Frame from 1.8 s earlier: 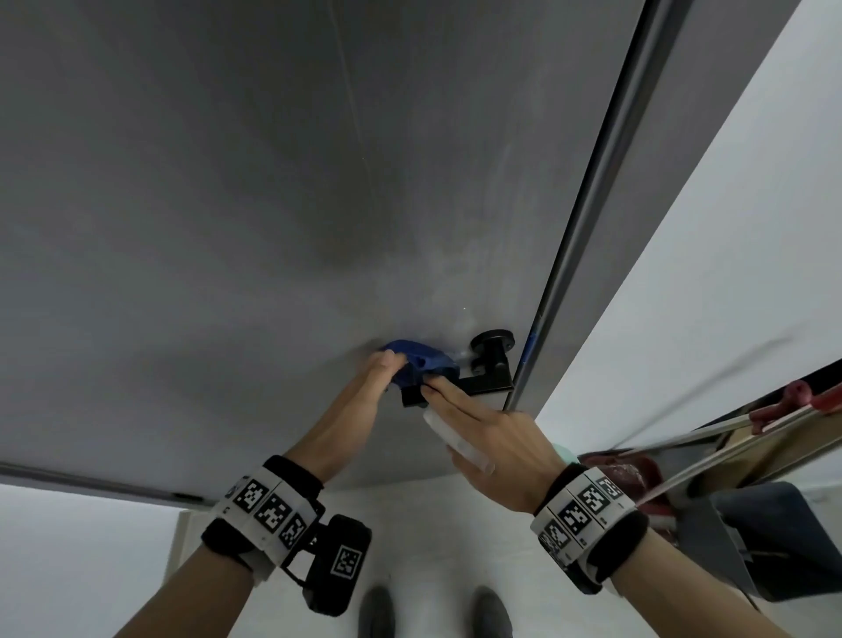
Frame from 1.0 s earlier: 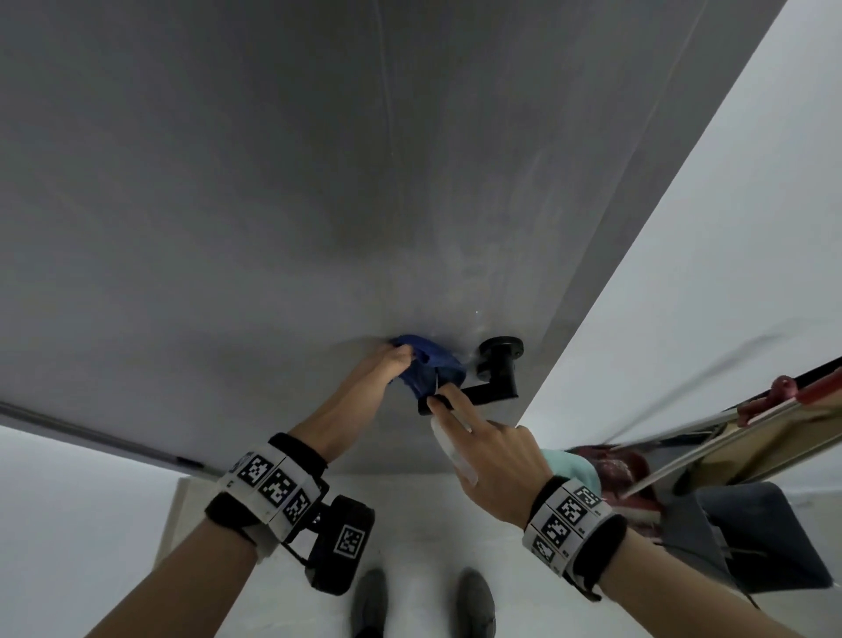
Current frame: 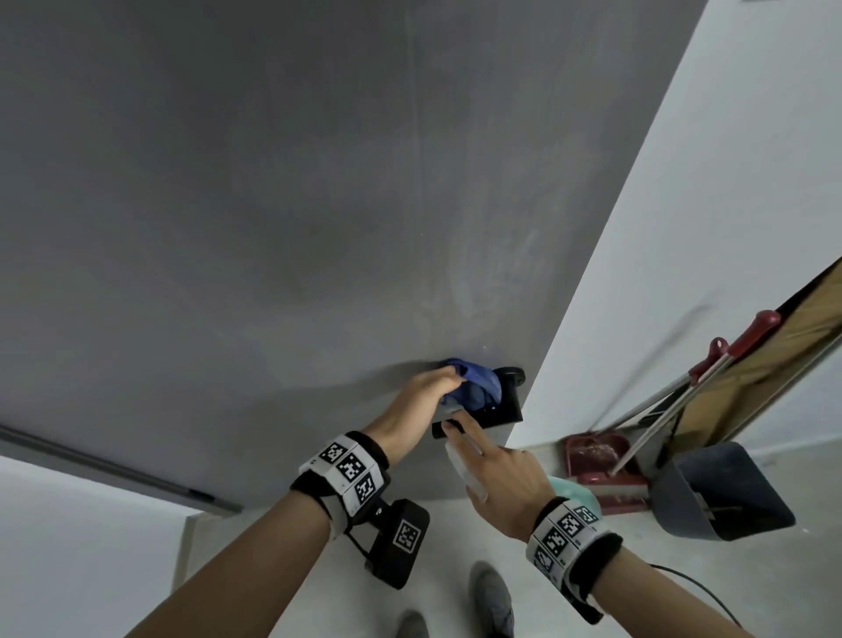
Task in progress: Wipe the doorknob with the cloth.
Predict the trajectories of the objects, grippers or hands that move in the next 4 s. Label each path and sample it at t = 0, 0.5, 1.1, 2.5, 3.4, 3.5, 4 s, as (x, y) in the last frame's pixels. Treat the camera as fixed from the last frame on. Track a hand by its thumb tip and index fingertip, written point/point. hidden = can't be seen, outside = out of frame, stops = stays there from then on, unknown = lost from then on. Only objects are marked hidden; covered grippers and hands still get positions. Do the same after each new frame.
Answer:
blue cloth: (474, 384) (418, 403) (432, 395) (438, 334) (442, 329) (443, 330) (471, 355)
green spray bottle: (550, 491) (549, 495) (502, 482) (521, 408) (532, 413) (528, 415) (540, 413)
gray door with black handle: (316, 250) (319, 259) (317, 256) (358, 291) stops
left hand: (457, 373)/(477, 387) (399, 384)/(414, 392) (401, 366)/(421, 384) (445, 391)/(449, 357) (450, 379)/(457, 353) (453, 379)/(459, 354) (452, 395)/(456, 361)
right hand: (471, 487)/(447, 423) (467, 490)/(442, 428) (463, 442)/(441, 398) (484, 370)/(477, 333) (509, 378)/(506, 360) (508, 380)/(501, 367) (523, 378)/(516, 376)

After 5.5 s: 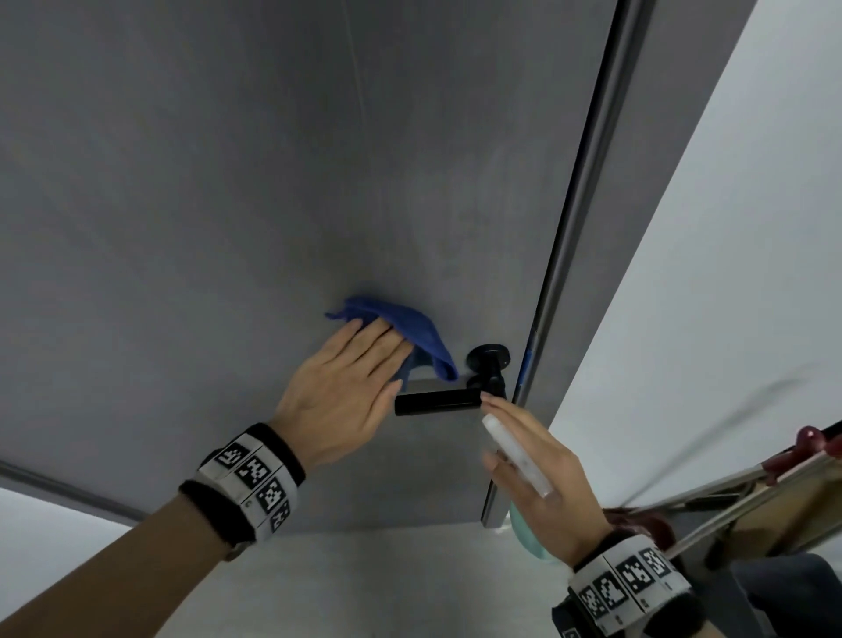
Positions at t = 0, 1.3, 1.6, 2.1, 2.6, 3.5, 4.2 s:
blue cloth: (405, 330) (384, 414) (429, 421) (452, 401) (472, 418) (484, 425) (451, 375)
green spray bottle: (526, 510) (482, 521) (482, 520) (489, 513) (508, 502) (512, 507) (511, 497)
left hand: (392, 379)/(399, 336) (365, 430)/(363, 410) (397, 428)/(408, 405) (428, 422)/(437, 391) (455, 442)/(467, 408) (458, 442)/(475, 412) (449, 410)/(442, 365)
right hand: (487, 451)/(481, 402) (468, 478)/(465, 454) (468, 474)/(466, 453) (485, 462)/(488, 446) (510, 450)/(507, 438) (520, 457)/(516, 442) (519, 452)/(518, 423)

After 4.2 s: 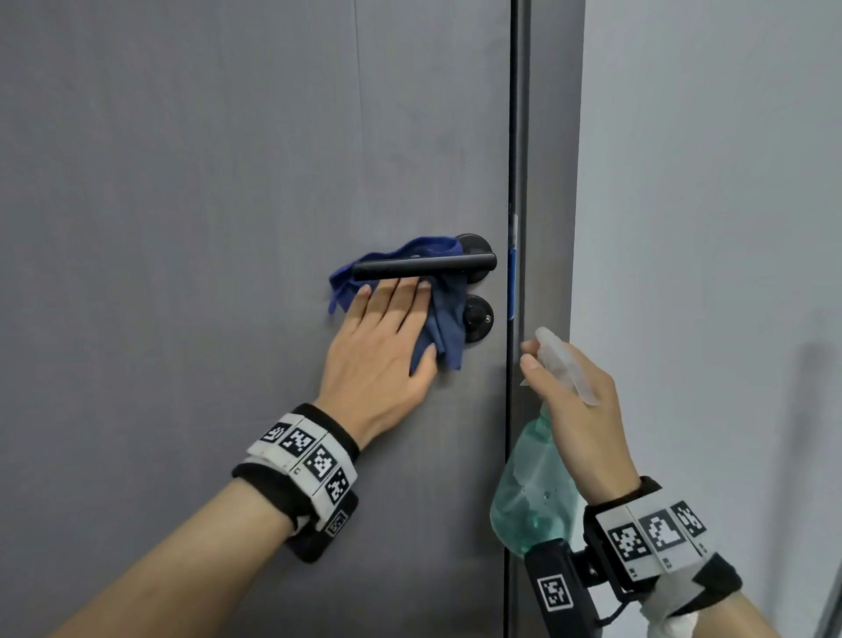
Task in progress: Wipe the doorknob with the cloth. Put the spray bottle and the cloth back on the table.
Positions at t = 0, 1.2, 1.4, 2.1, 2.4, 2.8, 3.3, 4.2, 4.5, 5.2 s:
blue cloth: (428, 292) (360, 181) (363, 123) (342, 3) (329, 2) (312, 10) outside hidden hidden hidden
green spray bottle: (535, 471) (522, 376) (523, 331) (562, 181) (613, 94) (546, 85) outside hidden hidden hidden
left hand: (426, 350)/(416, 287) (307, 185)/(343, 146) (311, 115)/(344, 99) (275, 2)/outside outside/(332, 1) outside/(316, 18) outside unknown
right hand: (529, 356)/(519, 338) (517, 260)/(512, 247) (508, 213)/(507, 186) (514, 10)/(508, 52) outside outside outside unknown

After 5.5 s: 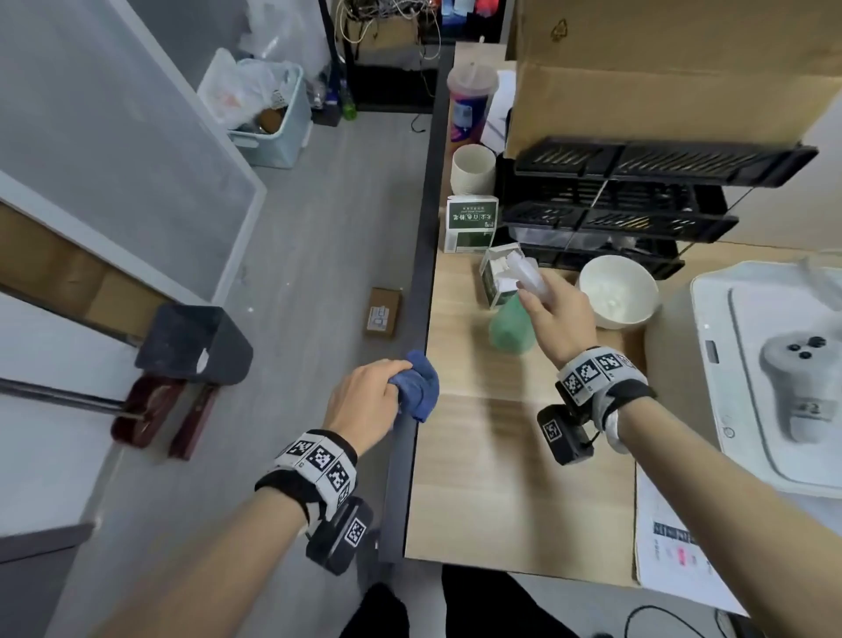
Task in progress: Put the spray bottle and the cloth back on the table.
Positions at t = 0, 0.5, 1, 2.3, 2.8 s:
blue cloth: (417, 385) (455, 397) (449, 427) (463, 430) (460, 430)
left hand: (382, 389)/(413, 370) (421, 403)/(449, 395) (417, 417)/(402, 387) (444, 443)/(435, 444) (425, 443)/(427, 434)
right hand: (523, 291)/(526, 272) (546, 340)/(562, 324) (474, 407)/(481, 403) (483, 431)/(487, 409) (486, 430)/(487, 407)

